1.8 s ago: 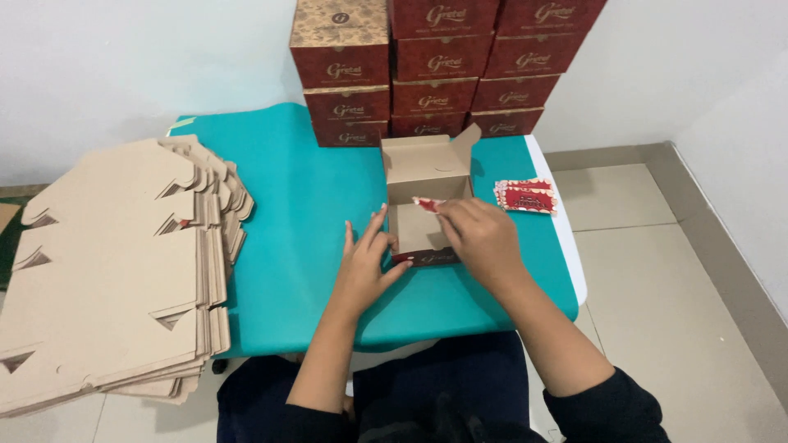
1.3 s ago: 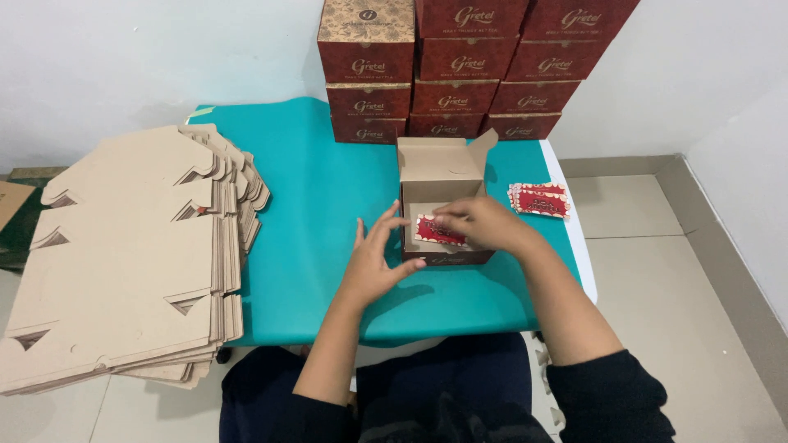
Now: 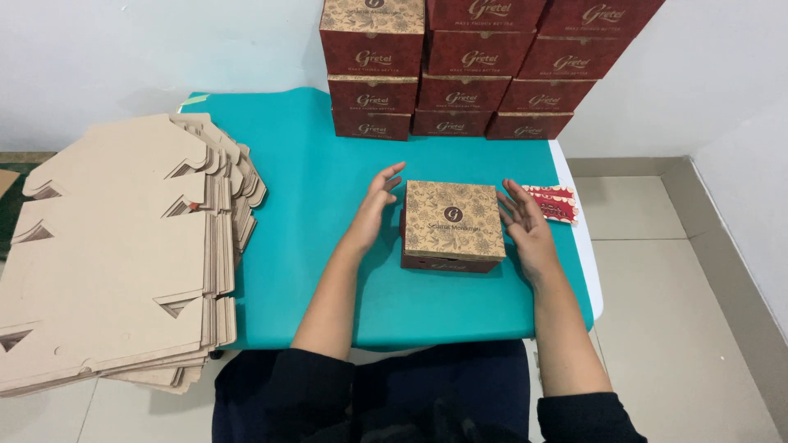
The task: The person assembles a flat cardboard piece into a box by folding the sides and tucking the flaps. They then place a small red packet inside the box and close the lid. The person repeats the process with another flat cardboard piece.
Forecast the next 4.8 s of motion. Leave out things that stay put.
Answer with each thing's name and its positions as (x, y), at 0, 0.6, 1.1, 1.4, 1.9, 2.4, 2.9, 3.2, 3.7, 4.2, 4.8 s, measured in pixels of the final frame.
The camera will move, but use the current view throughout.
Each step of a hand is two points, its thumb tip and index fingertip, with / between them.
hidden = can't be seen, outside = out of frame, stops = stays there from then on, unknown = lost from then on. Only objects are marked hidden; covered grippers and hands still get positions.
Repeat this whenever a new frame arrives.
red and gold cardboard box: (452, 226) (464, 221) stops
left hand: (394, 201)/(403, 164) (414, 205)/(409, 174) (419, 189)/(416, 174) (428, 200)/(422, 185) (439, 213)/(419, 192) (430, 203)/(418, 187) (428, 203)/(417, 189) (429, 204)/(418, 189) (425, 201)/(418, 189) (424, 203)/(416, 189) (429, 206)/(418, 180)
right hand: (508, 236)/(510, 182) (500, 221)/(501, 189) (526, 212)/(521, 190) (522, 210)/(517, 188) (524, 216)/(517, 184) (530, 220)/(516, 187) (528, 218)/(514, 186) (519, 218)/(515, 188) stops

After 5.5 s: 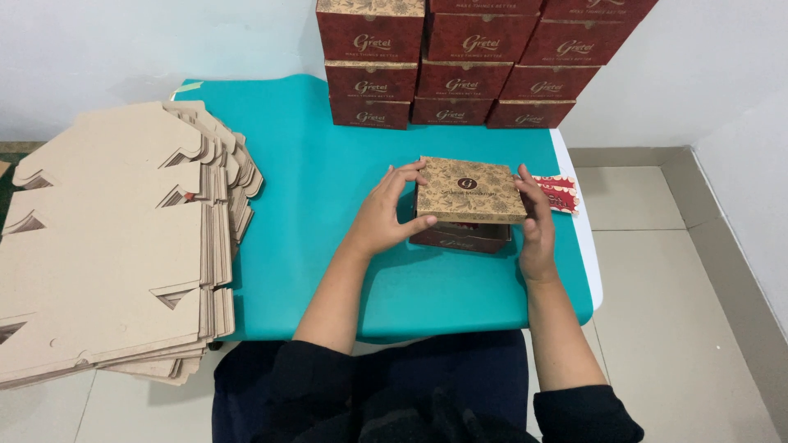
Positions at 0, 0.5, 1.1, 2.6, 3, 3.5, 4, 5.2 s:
red and gold cardboard box: (467, 204) (465, 201) (464, 202) outside outside outside outside hidden
flat die-cut cardboard box blank: (106, 240) (106, 240) (106, 240) (106, 240) (106, 240) (139, 230) (113, 240) (424, 231)
left hand: (441, 219)/(428, 186) (437, 233)/(433, 198) (439, 225)/(418, 154) outside (270, 110)/(253, 64) (46, 337)/(57, 313) (86, 380)/(40, 341) (391, 317)/(388, 309)
right hand: (532, 220)/(514, 183) (508, 224)/(499, 205) (506, 223)/(510, 187) (407, 13)/outside (349, 98)/(349, 56) (185, 342)/(163, 306) (175, 328)/(167, 325) (490, 296)/(486, 295)

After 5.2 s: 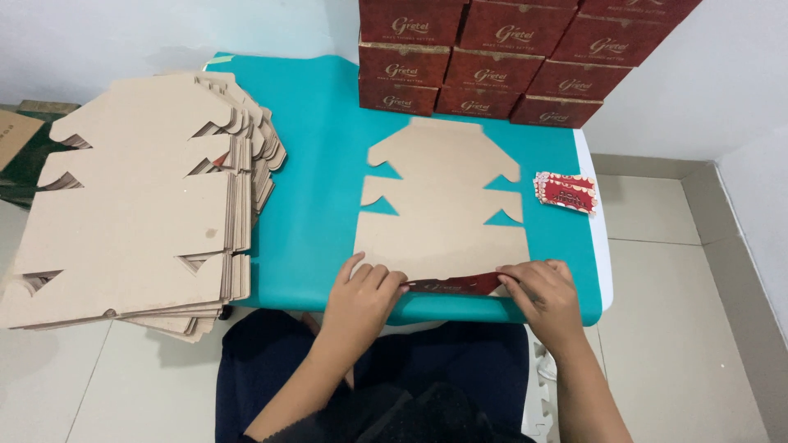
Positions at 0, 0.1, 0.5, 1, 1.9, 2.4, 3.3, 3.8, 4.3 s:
flat die-cut cardboard box blank: (441, 209) (421, 208) (426, 204) (425, 205) (426, 202) (429, 226) stops
left hand: (402, 287)/(401, 279) (408, 295)/(406, 288) (407, 261)/(403, 260) (445, 326)/(437, 280) (436, 307)/(422, 259) (406, 313)/(422, 286) (445, 331)/(443, 283) (453, 324)/(436, 272) (439, 325)/(433, 274)
right hand: (502, 275)/(498, 273) (507, 278)/(502, 275) (498, 275)/(494, 271) (495, 256)/(490, 243) (464, 289)/(466, 262) (459, 321)/(462, 294) (482, 227)/(472, 224) (463, 259)/(454, 250) (445, 288)/(436, 275)

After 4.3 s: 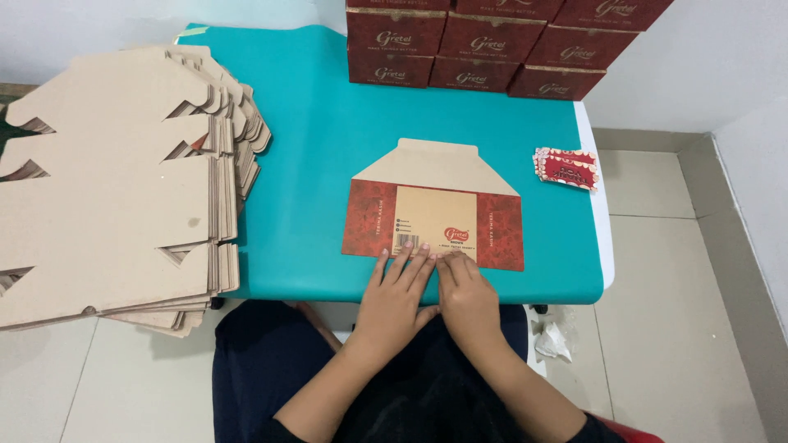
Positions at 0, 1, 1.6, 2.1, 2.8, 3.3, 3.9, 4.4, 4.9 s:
flat die-cut cardboard box blank: (435, 212) (460, 231) (449, 194) (445, 198) (447, 199) (443, 200) (517, 139) (415, 205) (410, 207)
left hand: (440, 310)/(433, 258) (396, 267)/(374, 238) (392, 202)/(360, 163) (429, 316)/(417, 253) (424, 301)/(418, 255) (400, 293)/(374, 252) (396, 294)/(368, 249) (300, 284)/(317, 258) (302, 250)/(260, 213)
right hand: (445, 272)/(436, 259) (517, 270)/(532, 246) (456, 276)/(449, 254) (423, 270)/(424, 260) (429, 276)/(426, 262) (520, 265)/(517, 252) (567, 201)/(552, 188) (402, 279)/(388, 258) (363, 289)/(365, 263)

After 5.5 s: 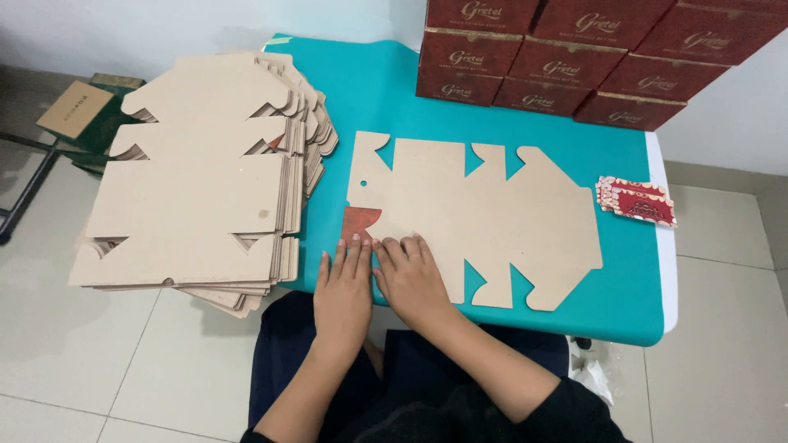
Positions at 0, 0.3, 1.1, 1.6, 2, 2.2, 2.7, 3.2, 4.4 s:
left hand: (365, 273)/(369, 245) (363, 283)/(382, 247) (369, 265)/(369, 245) (397, 270)/(393, 248) (394, 268)/(393, 249) (400, 269)/(392, 248) (474, 296)/(455, 251) (484, 314)/(459, 252) (474, 331)/(462, 274)
right hand: (372, 270)/(376, 244) (380, 291)/(390, 256) (441, 257)/(441, 235) (436, 252)/(430, 243) (418, 260)/(410, 254) (469, 262)/(458, 259) (469, 276)/(459, 259) (507, 266)/(503, 242) (491, 298)/(485, 281)

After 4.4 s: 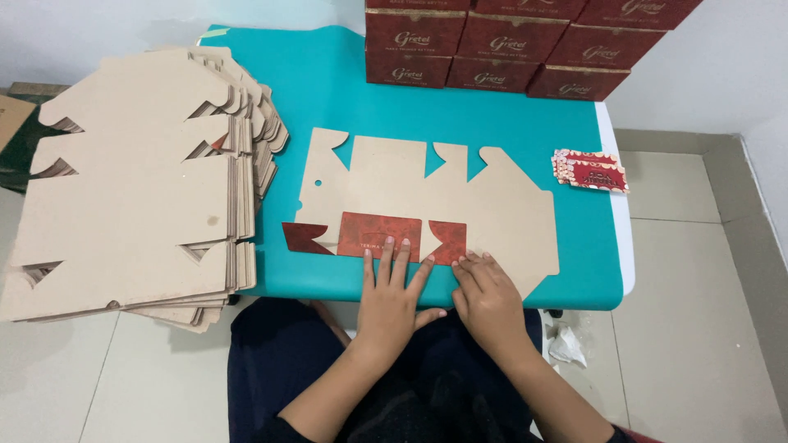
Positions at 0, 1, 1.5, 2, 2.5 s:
flat die-cut cardboard box blank: (425, 206) (427, 205) (426, 204) (423, 205) (418, 224)
left hand: (447, 315)/(430, 259) (480, 331)/(464, 252) (475, 326)/(482, 257) (477, 320)/(480, 257) (458, 330)/(460, 292)
right hand: (460, 280)/(452, 264) (514, 260)/(528, 236) (475, 285)/(481, 266) (543, 278)/(533, 273) (553, 312)/(537, 276)

